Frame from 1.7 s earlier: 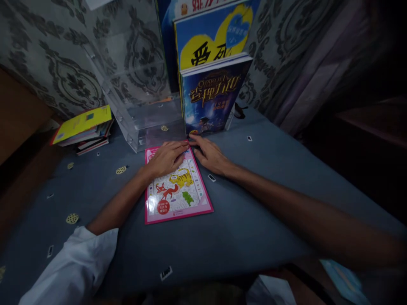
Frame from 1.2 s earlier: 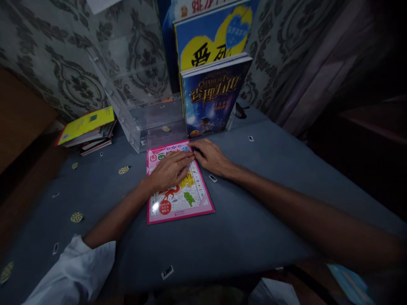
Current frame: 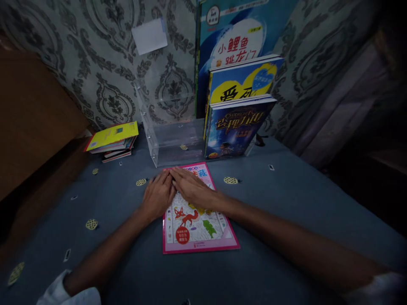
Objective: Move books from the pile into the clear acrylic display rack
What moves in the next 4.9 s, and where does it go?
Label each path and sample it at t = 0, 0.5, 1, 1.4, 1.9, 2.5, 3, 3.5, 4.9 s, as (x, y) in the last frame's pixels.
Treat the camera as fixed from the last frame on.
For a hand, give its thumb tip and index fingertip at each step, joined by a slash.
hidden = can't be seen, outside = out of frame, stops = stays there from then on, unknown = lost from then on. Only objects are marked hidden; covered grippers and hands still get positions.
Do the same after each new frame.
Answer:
left hand: (173, 185)/(174, 174) (173, 184)/(175, 173) (173, 184)/(175, 174) (175, 185)/(176, 173) (176, 185)/(177, 173) (176, 185)/(177, 173) (180, 186)/(184, 174) (194, 187)/(196, 170) (216, 271)/(235, 250)
right hand: (174, 184)/(168, 172) (201, 179)/(195, 167) stops

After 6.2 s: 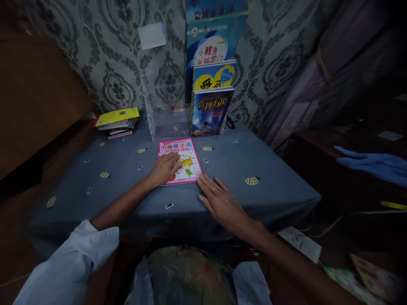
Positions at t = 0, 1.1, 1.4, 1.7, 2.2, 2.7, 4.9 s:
pink picture book with fox and tiger: (179, 160) (179, 160) (179, 160) (178, 160) (182, 162) (183, 162) (176, 134)
left hand: (180, 164)/(180, 156) (197, 190)/(196, 170) (192, 180)/(194, 171) (191, 178)/(194, 170) (178, 170)/(182, 170) (174, 169)/(178, 160) unknown
right hand: (200, 194)/(193, 179) (201, 194)/(194, 180) (201, 194)/(193, 181) (201, 194)/(193, 179) (166, 219)/(162, 200) (181, 160)/(172, 155) (201, 138)/(196, 138)

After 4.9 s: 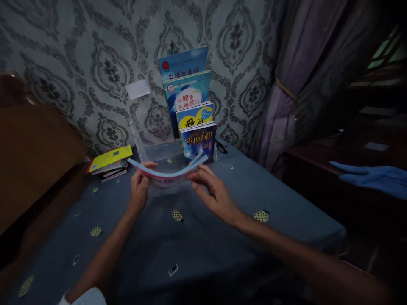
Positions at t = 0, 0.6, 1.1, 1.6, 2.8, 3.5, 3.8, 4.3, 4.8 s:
pink picture book with fox and tiger: (168, 177) (175, 186) (164, 185) (134, 99) hidden (148, 102) stops
right hand: (193, 185)/(188, 184) (193, 194)/(190, 194) (179, 185)/(183, 184) (154, 101)/(153, 98) (156, 120)/(151, 123) (172, 199)/(169, 200) (172, 195)/(168, 197) stops

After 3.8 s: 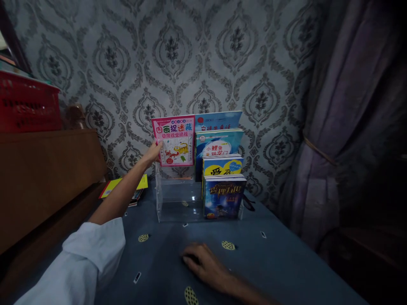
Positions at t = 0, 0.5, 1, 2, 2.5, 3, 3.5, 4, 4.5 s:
yellow workbook: (123, 185) (123, 185) (123, 185) (122, 198) (128, 276) (152, 275) (199, 271) stops
left hand: (163, 141)/(163, 141) (165, 142)/(162, 143) (145, 157)/(144, 154) (118, 218)/(125, 208) outside/(149, 296) (122, 276)/(121, 264) (166, 268)/(166, 260) (160, 247)/(166, 241) (151, 241)/(160, 231)
right hand: (186, 258)/(179, 257) (185, 256)/(179, 257) (185, 256)/(178, 258) (184, 259)/(177, 260) (184, 261)/(176, 261) (186, 257)/(178, 252) (186, 267)/(179, 260) (186, 268)/(178, 258) (160, 266)/(152, 260)

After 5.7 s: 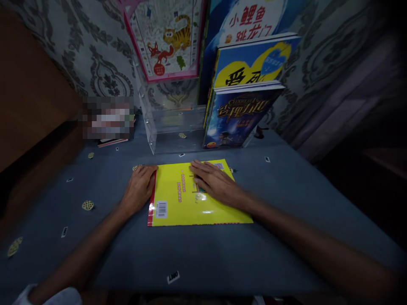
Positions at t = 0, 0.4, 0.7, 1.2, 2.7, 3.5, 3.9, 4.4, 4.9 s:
yellow workbook: (196, 191) (196, 191) (196, 191) (196, 191) (194, 203) (184, 192) stops
left hand: (154, 175)/(161, 169) (158, 177)/(163, 171) (184, 185)/(183, 169) (234, 199)/(237, 178) (189, 208)/(193, 192) (159, 167)/(163, 164) (158, 167)/(161, 164) (157, 167)/(162, 161) (158, 167)/(162, 159)
right hand: (193, 180)/(185, 169) (223, 172)/(213, 163) (228, 166)/(216, 157) (230, 164)/(216, 156) (234, 224)/(224, 203) (199, 194)/(188, 190) (160, 167)/(151, 158) (182, 164)/(175, 157) (196, 161)/(187, 154)

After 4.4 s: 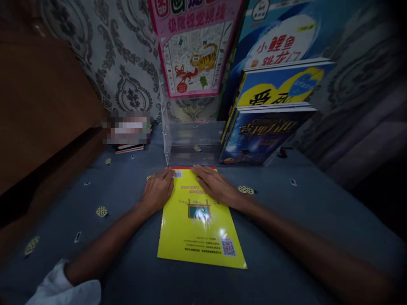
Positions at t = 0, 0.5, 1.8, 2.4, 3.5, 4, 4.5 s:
yellow workbook: (198, 208) (198, 208) (198, 208) (198, 208) outside outside (206, 195)
left hand: (172, 179)/(176, 173) (172, 179)/(177, 171) (242, 295)/(268, 276) (184, 190)/(183, 169) outside outside/(151, 280) (167, 207)/(161, 177)
right hand: (197, 179)/(189, 170) (213, 177)/(203, 169) (213, 176)/(203, 168) (211, 181)/(203, 169) (227, 254)/(212, 226) outside/(244, 291) (245, 232)/(235, 217)

